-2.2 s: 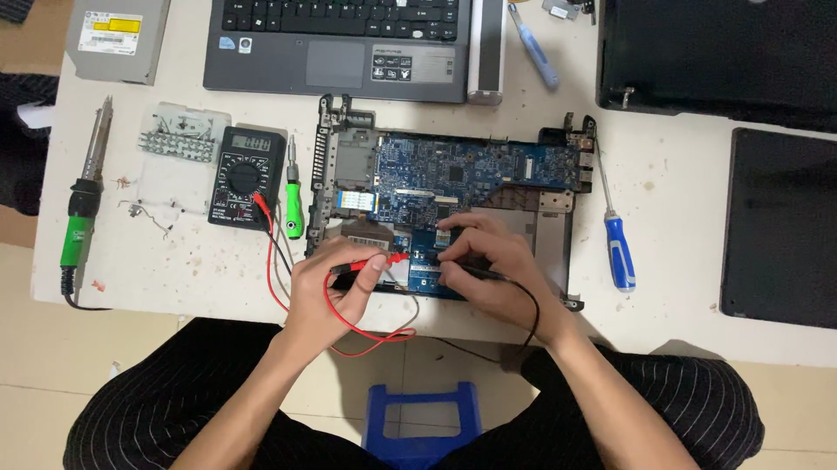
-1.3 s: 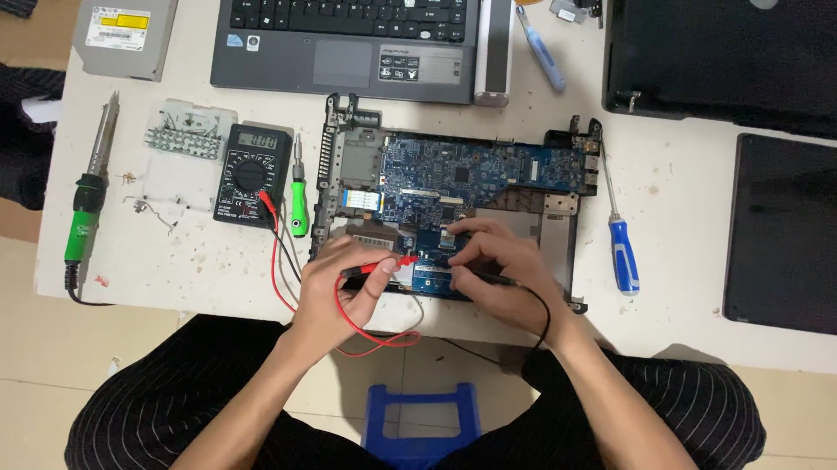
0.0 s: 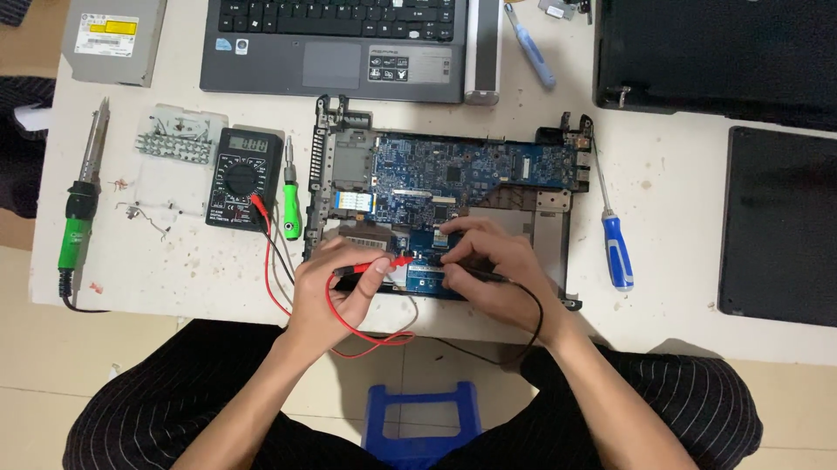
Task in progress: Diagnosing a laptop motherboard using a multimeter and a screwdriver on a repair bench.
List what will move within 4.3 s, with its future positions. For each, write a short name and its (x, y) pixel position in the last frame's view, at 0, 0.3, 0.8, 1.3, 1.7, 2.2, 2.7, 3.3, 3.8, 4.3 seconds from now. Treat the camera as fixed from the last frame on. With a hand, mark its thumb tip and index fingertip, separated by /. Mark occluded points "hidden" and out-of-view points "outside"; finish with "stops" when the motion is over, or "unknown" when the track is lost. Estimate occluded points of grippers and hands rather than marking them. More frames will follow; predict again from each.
red multimeter probe: (373, 266) (378, 267) (340, 253) (350, 264) (348, 261) (350, 262) (330, 245) (316, 231) (318, 234) (327, 232)
black multimeter probe: (475, 272) (474, 271) (469, 252) (476, 252) (457, 258) stops
left hand: (385, 259)/(389, 262) (390, 259)/(395, 262) (341, 246)/(348, 250) (360, 259)/(365, 258) (356, 256)/(361, 256) (359, 253)/(362, 253) (338, 241)/(347, 237) (319, 224)/(330, 229) (324, 228)/(330, 229) (335, 230)/(341, 227)
right hand: (449, 268)/(445, 267) (447, 267)/(441, 266) (443, 256)/(438, 249) (448, 251)/(445, 248) (432, 260)/(425, 254) (437, 259)/(431, 255) (437, 255)/(424, 250) stops

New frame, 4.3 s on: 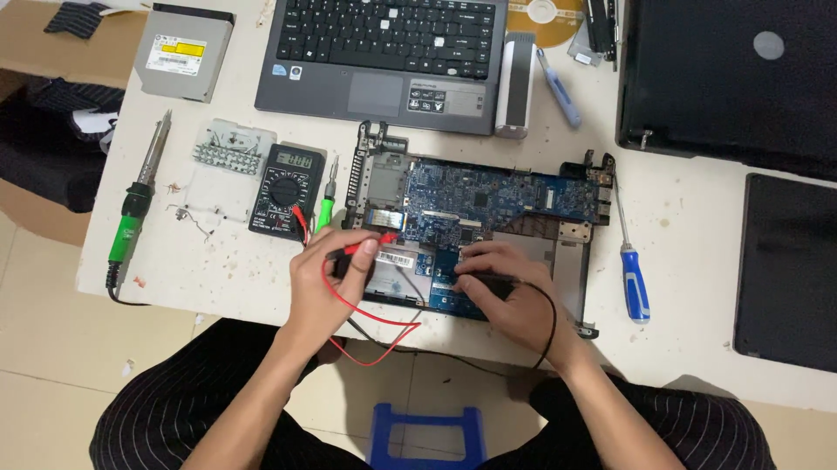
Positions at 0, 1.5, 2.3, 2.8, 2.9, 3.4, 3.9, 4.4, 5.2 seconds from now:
red multimeter probe: (364, 244) (374, 239) (381, 231) (385, 232) (386, 231) (416, 243) (429, 245) stops
black multimeter probe: (488, 275) (489, 275) (490, 275) (489, 276) (490, 275) (516, 254) stops
left hand: (371, 242)/(377, 240) (380, 239)/(389, 231) (391, 231)/(400, 221) (396, 233)/(406, 219) (396, 233)/(405, 222) (427, 246)/(437, 232) (440, 246)/(450, 232) stops
right hand: (462, 275)/(455, 267) (464, 275)/(457, 267) (463, 274)/(458, 267) (464, 276)/(457, 268) (466, 275)/(456, 266) (497, 242)/(491, 238) (512, 240)/(511, 233) (511, 240)/(511, 235) (512, 240)/(509, 240)

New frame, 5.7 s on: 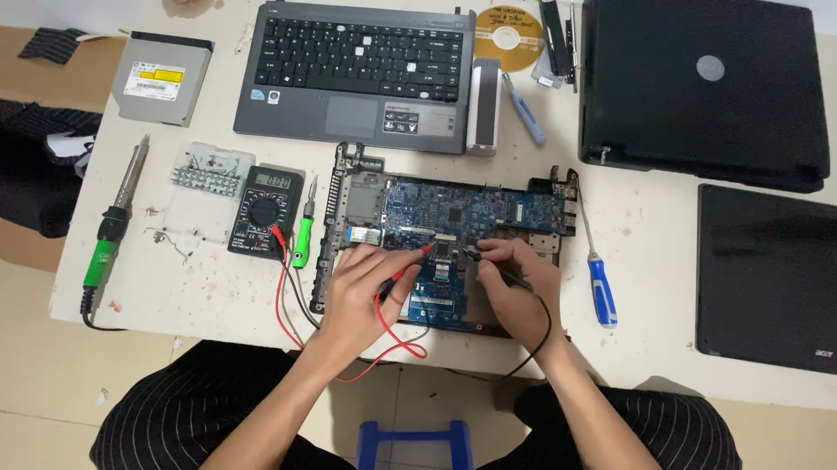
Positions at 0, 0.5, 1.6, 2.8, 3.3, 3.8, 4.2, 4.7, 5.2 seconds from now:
red multimeter probe: (404, 268) (414, 277) (419, 278) (420, 322) (487, 309) (493, 305) (499, 303) (486, 312) (492, 307)
black multimeter probe: (501, 269) (495, 276) (496, 273) (453, 320) (504, 316) (503, 307) (508, 305) (499, 316) (505, 313)
left hand: (414, 266)/(425, 255) (426, 274)/(437, 263) (430, 278)/(438, 268) (441, 328)/(442, 299) outside unknown
right hand: (487, 256)/(483, 256) (480, 265)/(478, 263) (482, 262)/(478, 261) (436, 312)/(426, 289) (480, 307)/(471, 290) (483, 306)/(479, 291) (488, 303)/(482, 289) (468, 307)/(471, 300) (474, 301)/(472, 295)

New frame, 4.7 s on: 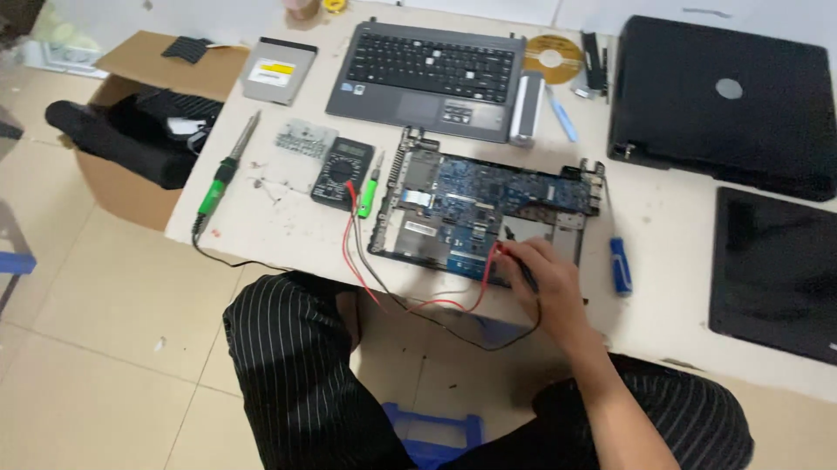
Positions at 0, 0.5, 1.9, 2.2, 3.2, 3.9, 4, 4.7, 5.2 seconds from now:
red multimeter probe: (511, 260) (517, 256) (492, 245) (483, 239) (443, 185) (427, 137) (451, 147) (467, 167) (467, 173)
black multimeter probe: (522, 264) (527, 261) (506, 257) (498, 251) (561, 212) (548, 177) (548, 179) (528, 185) (525, 188)
right hand: (497, 254)/(500, 249) (502, 249)/(501, 244) (480, 244)/(482, 238) (474, 245)/(474, 233) (540, 196)/(544, 194) (532, 173)/(535, 168) (529, 169)/(526, 166) (520, 178)/(513, 175) (514, 179)/(512, 174)

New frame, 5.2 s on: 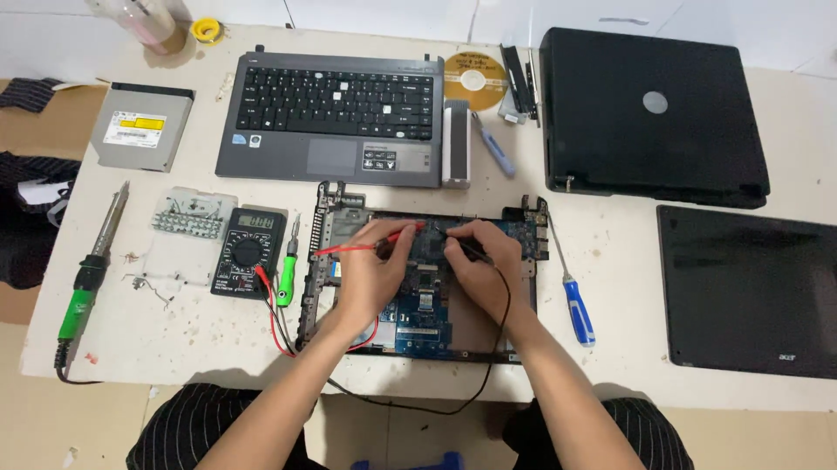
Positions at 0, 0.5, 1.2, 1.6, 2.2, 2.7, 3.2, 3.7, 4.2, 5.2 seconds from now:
red multimeter probe: (398, 235) (398, 235) (399, 235) (399, 235) (403, 238) (402, 235) (397, 235) (349, 379) (374, 254) (383, 263)
black multimeter probe: (466, 244) (467, 243) (468, 244) (468, 243) (468, 243) (468, 244) (468, 241) (467, 244) (465, 262) (456, 269)
left hand: (410, 227)/(418, 223) (410, 229)/(416, 225) (411, 228)/(418, 226) (412, 227)/(418, 225) (416, 231)/(421, 231) (413, 226)/(421, 225) (408, 226)/(415, 223) (358, 363)/(367, 386) (391, 247)/(391, 242) (395, 256)/(394, 255)
right hand: (452, 234)/(448, 231) (452, 230)/(448, 232) (453, 232)/(450, 232) (453, 232)/(449, 233) (453, 232)/(452, 232) (454, 231)/(451, 231) (454, 227)/(450, 228) (448, 234)/(443, 231) (444, 246)/(441, 246) (438, 253)/(437, 257)

